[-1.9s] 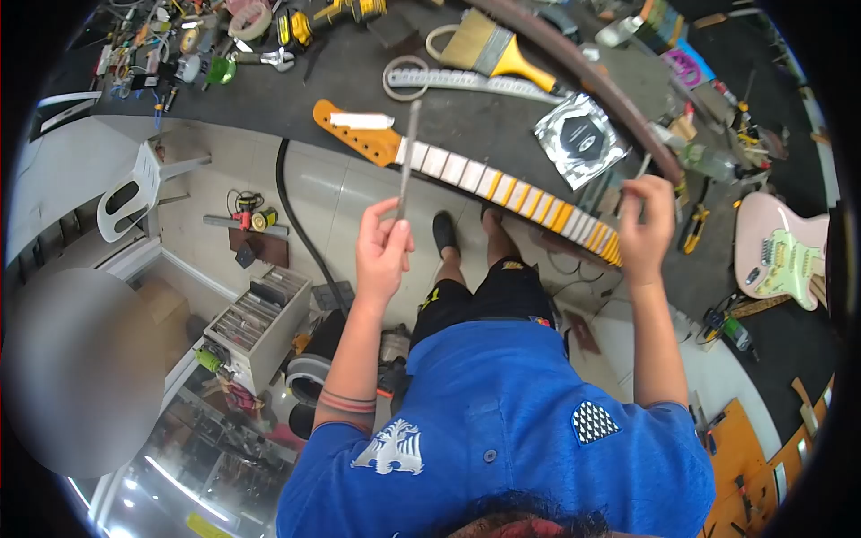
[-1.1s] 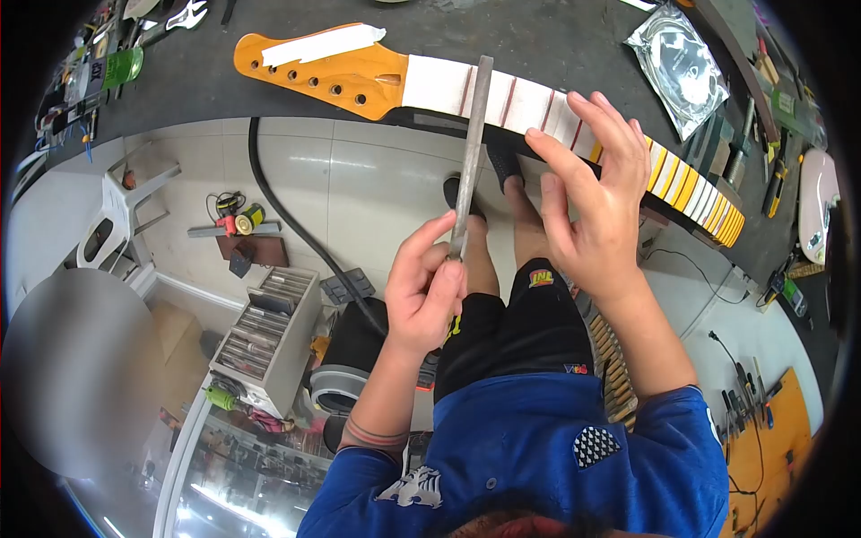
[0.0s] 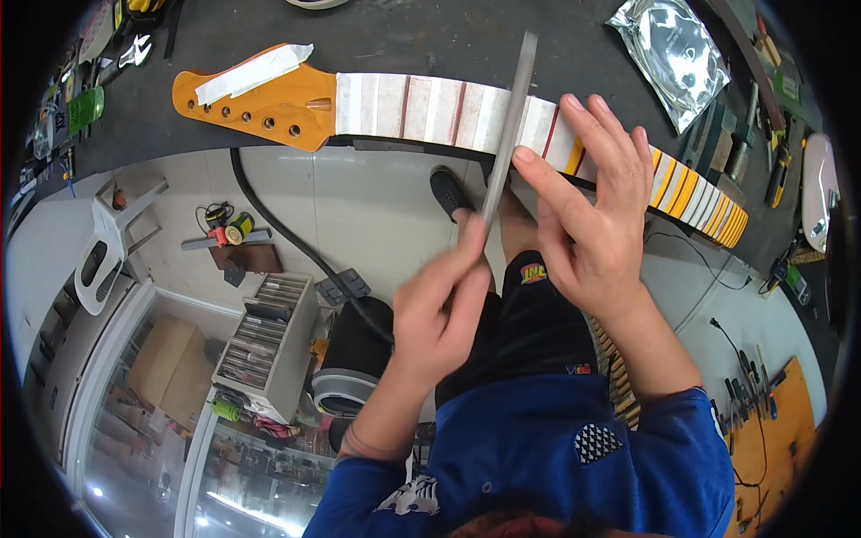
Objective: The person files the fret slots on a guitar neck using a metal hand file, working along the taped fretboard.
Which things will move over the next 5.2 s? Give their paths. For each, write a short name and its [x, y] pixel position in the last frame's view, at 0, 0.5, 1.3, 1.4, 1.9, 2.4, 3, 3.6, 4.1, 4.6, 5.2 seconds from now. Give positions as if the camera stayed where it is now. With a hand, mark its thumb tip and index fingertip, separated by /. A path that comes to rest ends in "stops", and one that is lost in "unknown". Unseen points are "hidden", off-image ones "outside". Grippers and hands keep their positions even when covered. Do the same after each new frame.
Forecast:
metal hand file with wooden handle: [507, 141] [505, 151] [520, 76] [508, 132] [508, 129] [501, 153] [486, 213] [510, 103] [520, 79] [519, 74] [495, 179]
left hand: [477, 277]/[475, 226] [478, 280]/[479, 231] [501, 230]/[500, 165] [485, 267]/[486, 217] [486, 258]/[492, 208] [480, 278]/[480, 230] [468, 314]/[468, 276] [491, 246]/[495, 187] [498, 233]/[498, 172] [499, 217]/[501, 155] [471, 291]/[472, 255]

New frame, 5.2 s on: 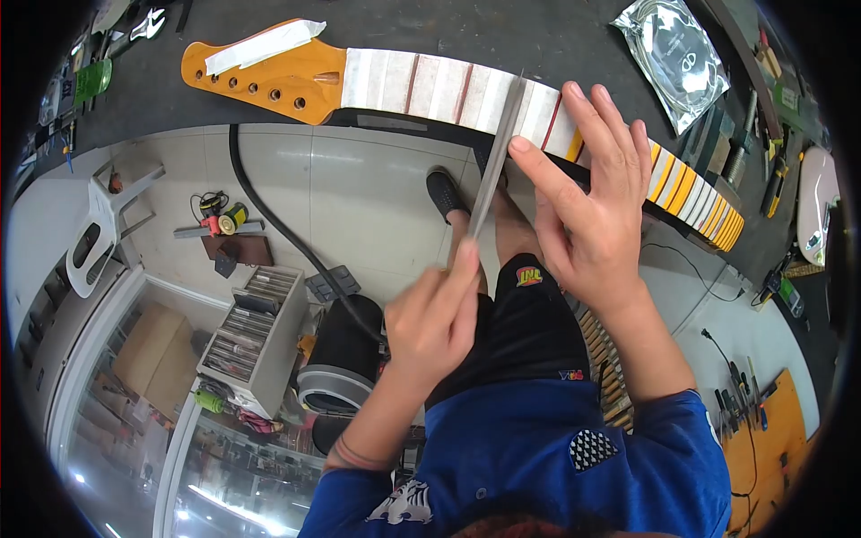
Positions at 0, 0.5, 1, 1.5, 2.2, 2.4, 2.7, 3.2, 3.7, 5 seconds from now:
metal hand file with wooden handle: [495, 167] [479, 213] [482, 202] [503, 147] [512, 108] [506, 130] [518, 81] [478, 231] [499, 160] [480, 204]
left hand: [466, 280]/[470, 240] [451, 309]/[454, 277] [451, 304]/[448, 267] [472, 267]/[474, 225] [484, 234]/[490, 179] [474, 255]/[478, 205] [494, 214]/[501, 154] [446, 318]/[450, 293] [466, 280]/[476, 242] [456, 295]/[460, 262]

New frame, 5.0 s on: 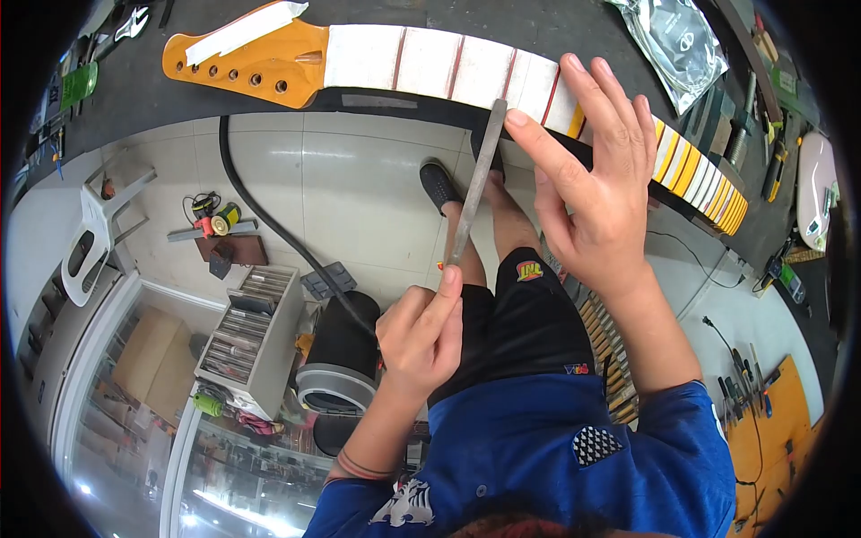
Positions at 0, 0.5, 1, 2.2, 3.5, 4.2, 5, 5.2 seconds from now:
metal hand file with wooden handle: [476, 188] [478, 177] [473, 213] [488, 160] [505, 97] [500, 99] [479, 192] [520, 32]
left hand: [454, 286]/[458, 250] [451, 279]/[459, 241] [451, 307]/[456, 282] [457, 278]/[461, 238] [462, 239]/[475, 185] [473, 245]/[487, 187] [459, 287]/[466, 242] [501, 188]/[507, 107]
right hand: [559, 164]/[508, 118] [561, 165]/[511, 118] [559, 166]/[508, 118] [560, 163]/[508, 119] [564, 165]/[511, 113] [544, 172]/[509, 112] [560, 182]/[510, 118] [552, 172]/[512, 118]

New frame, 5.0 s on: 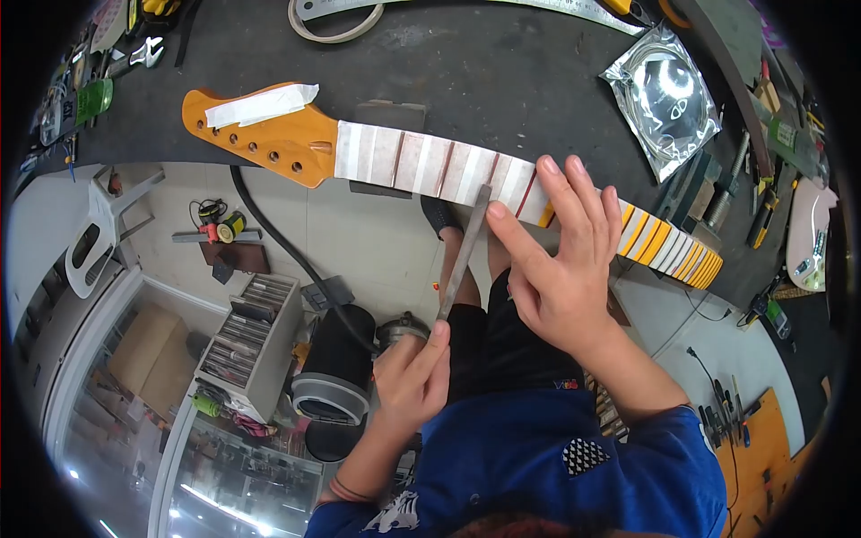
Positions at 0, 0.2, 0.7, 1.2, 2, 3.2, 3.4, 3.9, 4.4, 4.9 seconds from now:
metal hand file with wooden handle: [463, 258] [507, 126] [507, 124] [498, 159] [505, 132] [457, 280] [398, 273] [453, 238] [500, 162] [504, 149]
left hand: [441, 334]/[447, 304] [478, 264]/[484, 208] [478, 262]/[486, 209] [469, 281]/[475, 232] [469, 276]/[477, 225] [436, 360]/[430, 335] [407, 363]/[390, 331] [427, 339]/[415, 284] [469, 277]/[466, 229] [472, 271]/[474, 223]
right hand: [532, 254]/[489, 209] [524, 250]/[491, 209] [526, 251]/[491, 211] [533, 256]/[491, 208] [529, 248]/[492, 206] [535, 240]/[491, 202] [532, 238]/[488, 201] [533, 234]/[494, 199] [535, 238]/[496, 201] [530, 241]/[493, 203]

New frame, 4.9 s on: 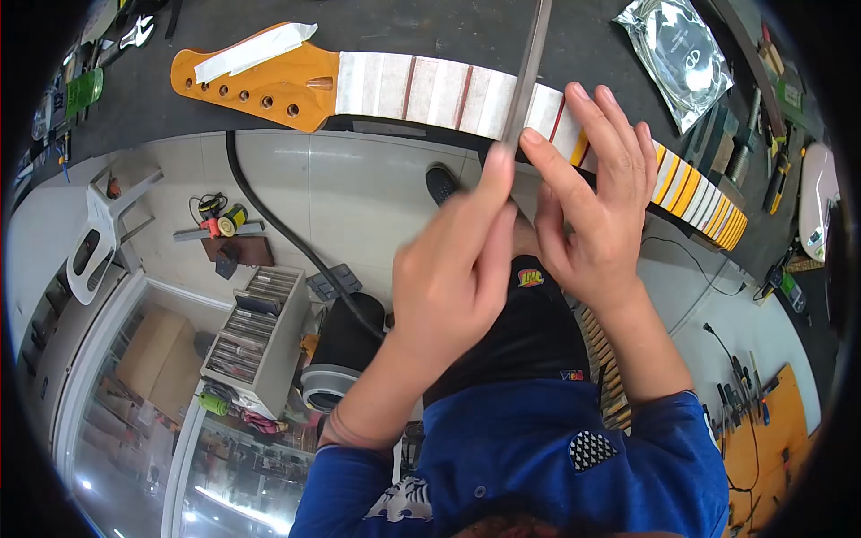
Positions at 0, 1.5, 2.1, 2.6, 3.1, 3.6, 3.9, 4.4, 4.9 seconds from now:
metal hand file with wooden handle: [527, 75] [527, 58] [514, 105] [493, 217] [503, 145] [449, 136] [401, 163] [435, 180] [520, 186]
left hand: [498, 219]/[501, 155] [499, 211]/[501, 144] [488, 242]/[487, 186] [459, 317]/[466, 290] [470, 278]/[479, 232] [442, 265]/[415, 174] [403, 277]/[383, 199] [431, 288]/[411, 216] [486, 286]/[477, 233]
right hand: [559, 187]/[519, 137] [559, 187]/[517, 136] [562, 190]/[516, 135] [564, 194]/[521, 141] [554, 193]/[519, 140] [603, 199]/[583, 148] [596, 197]/[572, 147] [596, 194]/[570, 146] [594, 196]/[565, 149]

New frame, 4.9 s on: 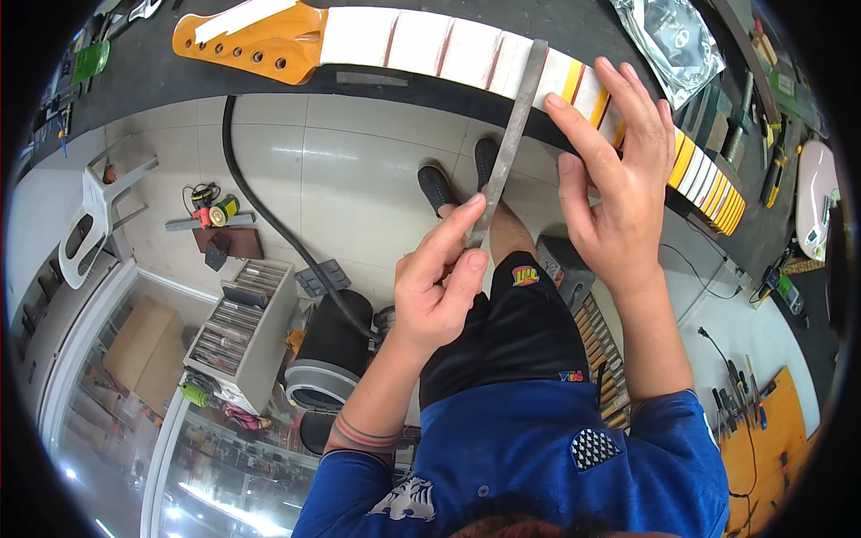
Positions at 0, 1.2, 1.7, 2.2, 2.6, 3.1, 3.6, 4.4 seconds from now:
metal hand file with wooden handle: [507, 151] [504, 176] [513, 155] [520, 131] [506, 170] [511, 158] [524, 126] [508, 167]
left hand: [471, 256]/[462, 199] [467, 283]/[470, 235] [477, 271]/[483, 222] [478, 259]/[486, 205] [468, 276]/[480, 223] [481, 268]/[486, 214] [485, 257]/[489, 201] [480, 270]/[483, 222]

